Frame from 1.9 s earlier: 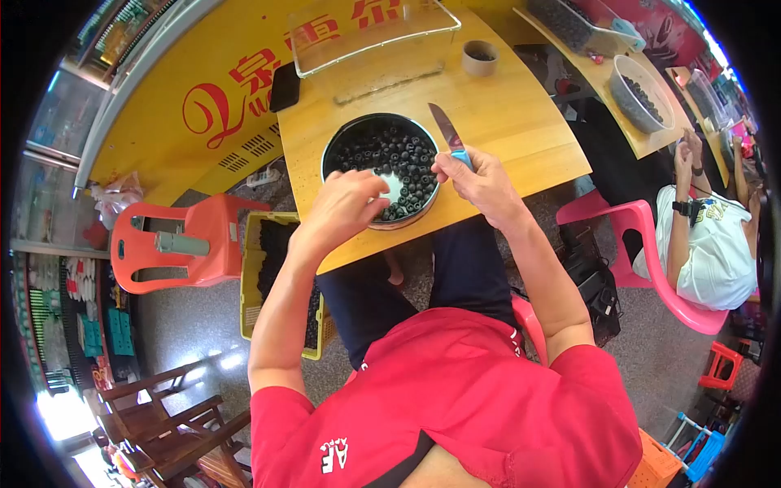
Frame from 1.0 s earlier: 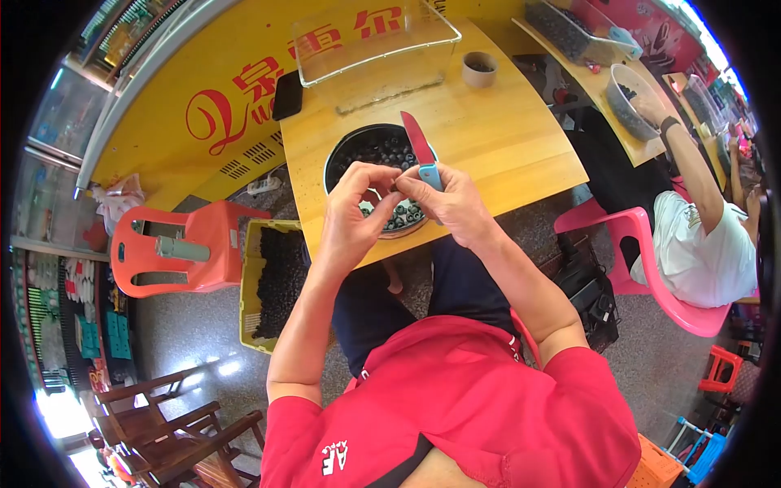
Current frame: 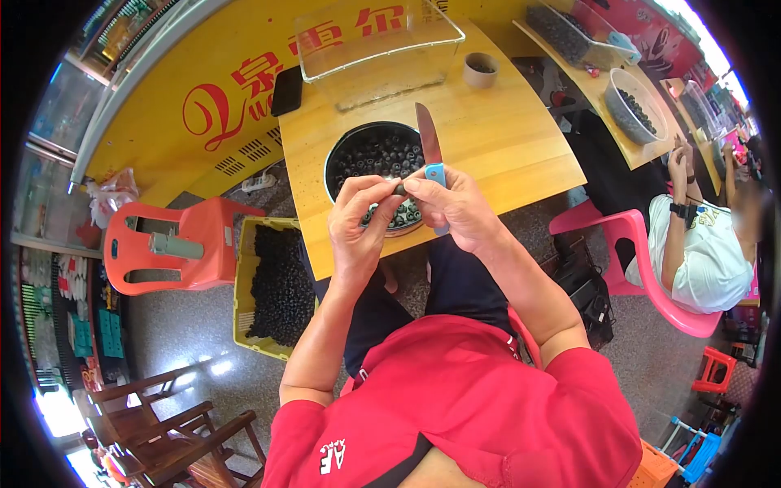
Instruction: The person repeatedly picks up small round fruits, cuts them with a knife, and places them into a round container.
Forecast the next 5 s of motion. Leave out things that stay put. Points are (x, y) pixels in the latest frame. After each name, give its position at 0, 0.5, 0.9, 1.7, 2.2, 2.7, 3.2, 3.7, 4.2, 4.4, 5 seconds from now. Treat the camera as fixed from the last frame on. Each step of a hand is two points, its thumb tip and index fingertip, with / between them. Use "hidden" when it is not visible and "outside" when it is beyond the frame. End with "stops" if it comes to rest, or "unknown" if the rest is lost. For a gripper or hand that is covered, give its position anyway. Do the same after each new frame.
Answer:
knife with blue handle: (432, 156) (436, 158) (408, 192) (405, 188) (424, 164) (412, 163) (475, 140) (482, 148) (455, 153) (455, 155) (418, 190)
small dark round fruit: (400, 189) (401, 189) (395, 186) (394, 185) (399, 202) (353, 212) hidden hidden hidden hidden hidden
left hand: (399, 201)/(395, 184) (400, 201)/(397, 185) (394, 194)/(394, 183) (393, 192)/(390, 181) (396, 212)/(397, 204) (355, 221)/(348, 211) (288, 230)/(285, 221) (390, 184)/(389, 180) (413, 189)/(415, 176) (414, 196)/(417, 183) (395, 189)/(399, 182)
right hand: (414, 180)/(409, 186) (416, 181)/(412, 190) (421, 201)/(421, 186) (419, 198)/(416, 182) (421, 181)/(429, 179) (398, 184)/(398, 194) (462, 144)/(453, 152) (471, 157)/(462, 166) (429, 176)/(425, 174) (435, 173)/(428, 179) (422, 200)/(426, 191)

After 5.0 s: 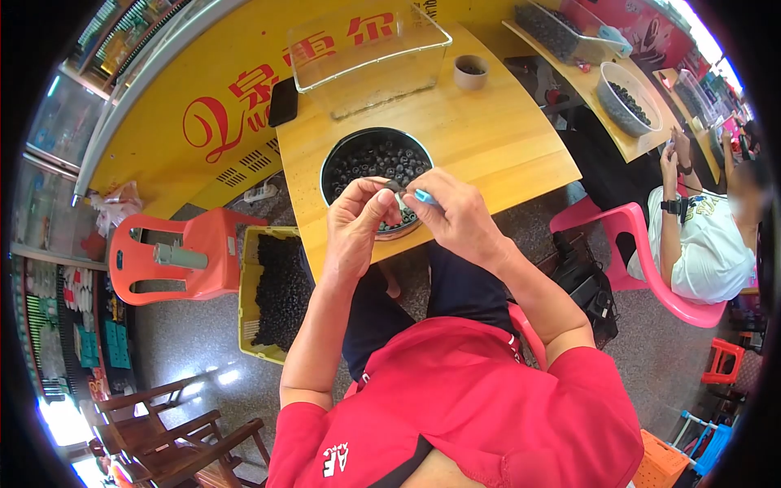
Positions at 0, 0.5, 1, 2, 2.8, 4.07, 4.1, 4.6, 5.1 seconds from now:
knife with blue handle: (408, 192) (406, 190) (426, 163) (447, 163) (437, 173) (400, 211) (399, 212) (397, 203) (395, 184)
small dark round fruit: (393, 188) (393, 189) (360, 205) hidden hidden hidden hidden hidden hidden
small dark round fruit: hidden hidden hidden hidden (407, 194) (388, 208) (387, 208) (381, 206) (377, 214)
left hand: (386, 192)/(390, 184) (393, 195)/(394, 189) (358, 215)/(357, 204) (398, 207)/(396, 202) (408, 207)/(406, 189) (387, 216)/(386, 207) (387, 216)/(386, 207) (382, 215)/(382, 207) (377, 223)/(373, 209)
right hand: (412, 201)/(416, 192) (419, 193)/(419, 187) (425, 174)/(430, 173) (448, 177)/(454, 176) (417, 196)/(418, 206) (412, 218)/(414, 206) (412, 219)/(414, 206) (411, 206)/(411, 194) (383, 213)/(386, 215)

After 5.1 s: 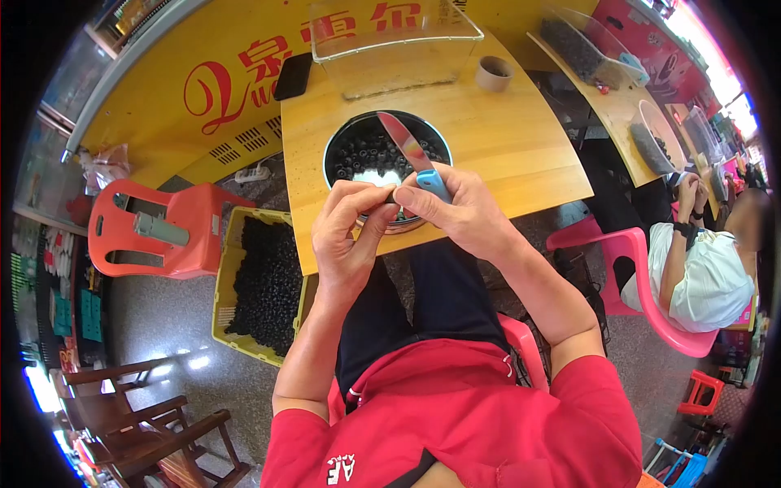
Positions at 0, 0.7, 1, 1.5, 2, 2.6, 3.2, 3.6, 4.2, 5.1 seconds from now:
knife with blue handle: (420, 163) (487, 149) (477, 157) (481, 157) (439, 152) (441, 152) (412, 187) (428, 169) (460, 158) (441, 157)
small dark round fruit: hidden hidden hidden (398, 166) (400, 176) (405, 187) (395, 184) (391, 203) hidden hidden
left hand: (389, 209)/(388, 191) (264, 247)/(258, 236) (370, 205)/(372, 193) (397, 175)/(400, 160) (405, 189)/(401, 170) (401, 197)/(403, 183) (393, 194)/(394, 188) (383, 211)/(386, 200) (287, 215)/(286, 207) (407, 198)/(394, 180)
right hand: (402, 195)/(402, 199) (471, 164)/(467, 178) (465, 171)/(460, 182) (467, 173)/(462, 182) (420, 172)/(414, 181) (420, 176)/(416, 183) (421, 199)/(421, 184) (430, 181)/(435, 173) (457, 170)/(464, 172) (418, 183)/(412, 186)

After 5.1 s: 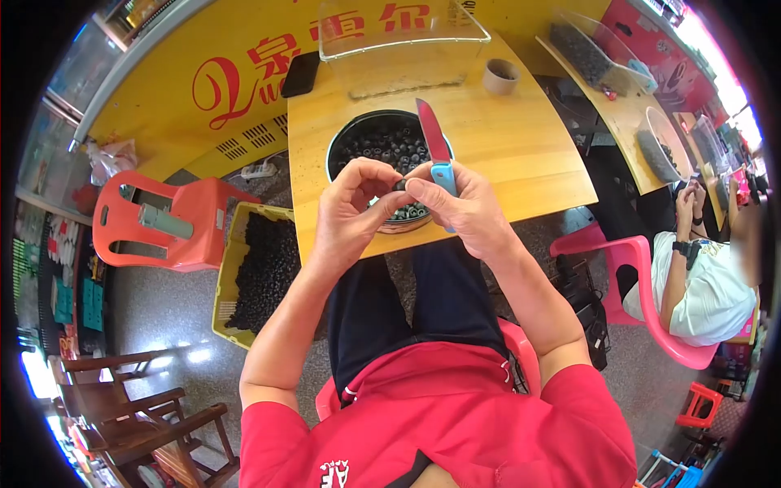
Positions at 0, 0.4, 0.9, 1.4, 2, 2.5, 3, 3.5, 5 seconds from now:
knife with blue handle: (441, 157) (437, 160) (421, 197) (419, 198) (483, 144) (483, 157) (447, 160) (453, 164) (478, 156)
left hand: (406, 197)/(394, 178) (399, 206)/(399, 187) (398, 204)/(398, 195) (403, 207)/(404, 198) (264, 232)/(259, 223) (384, 181)/(380, 175) (409, 200)/(403, 183) (408, 207)/(409, 195) (257, 249)/(253, 241)
right hand: (417, 182)/(411, 186) (417, 186)/(413, 190) (418, 206)/(422, 194) (428, 199)/(431, 190) (474, 156)/(482, 161) (478, 169)/(484, 173) (426, 182)/(417, 189) (427, 186)/(422, 190) (476, 165)/(480, 160)

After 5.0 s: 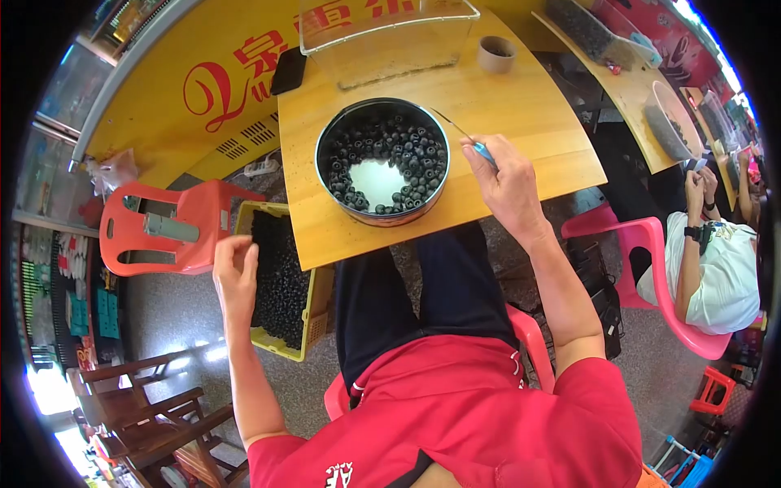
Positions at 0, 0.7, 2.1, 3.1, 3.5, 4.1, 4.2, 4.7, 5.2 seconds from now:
knife with blue handle: (471, 140) (464, 149) (447, 157) (406, 198) (416, 192) (479, 152) stops
small dark round fruit: hidden hidden (406, 189) (396, 192) (395, 200) (250, 249) hidden hidden hidden
left hand: (254, 252)/(249, 244) (398, 186)/(393, 178) (413, 201)/(407, 182) (395, 206)/(393, 189) (397, 214)/(396, 199) (250, 254)/(246, 249) (246, 256)/(243, 251) (257, 271)/(255, 268) (260, 281)/(250, 275)
right hand: (469, 150)/(474, 145) (460, 162)/(462, 151) (422, 172)/(407, 167) (423, 208)/(423, 191) (431, 194)/(430, 183) (474, 164)/(484, 169) stops

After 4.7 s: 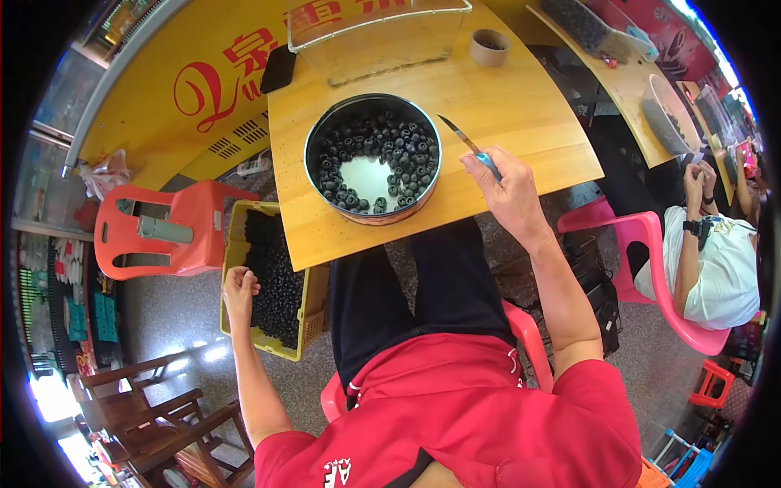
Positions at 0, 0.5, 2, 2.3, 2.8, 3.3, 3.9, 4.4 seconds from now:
knife with blue handle: (473, 149) (474, 151) (451, 149) (429, 153) (426, 159) (436, 170) (431, 169) (397, 203)
small dark round fruit: hidden hidden (393, 162) (388, 179) (391, 190) (399, 206) (391, 208) (380, 198)
left hand: (251, 272)/(248, 269) (254, 282)/(244, 276) (391, 164)/(395, 146) (387, 192)/(387, 158) (385, 205)/(381, 182) (397, 221)/(393, 202) (386, 218)/(384, 203) (378, 212)/(376, 196)
right hand: (470, 160)/(479, 164) (468, 161)/(480, 166) (436, 169)/(434, 177) (406, 179)/(397, 179) (400, 198)/(394, 184) (414, 202)/(402, 196) (408, 200)/(407, 201) (408, 206)/(404, 193)

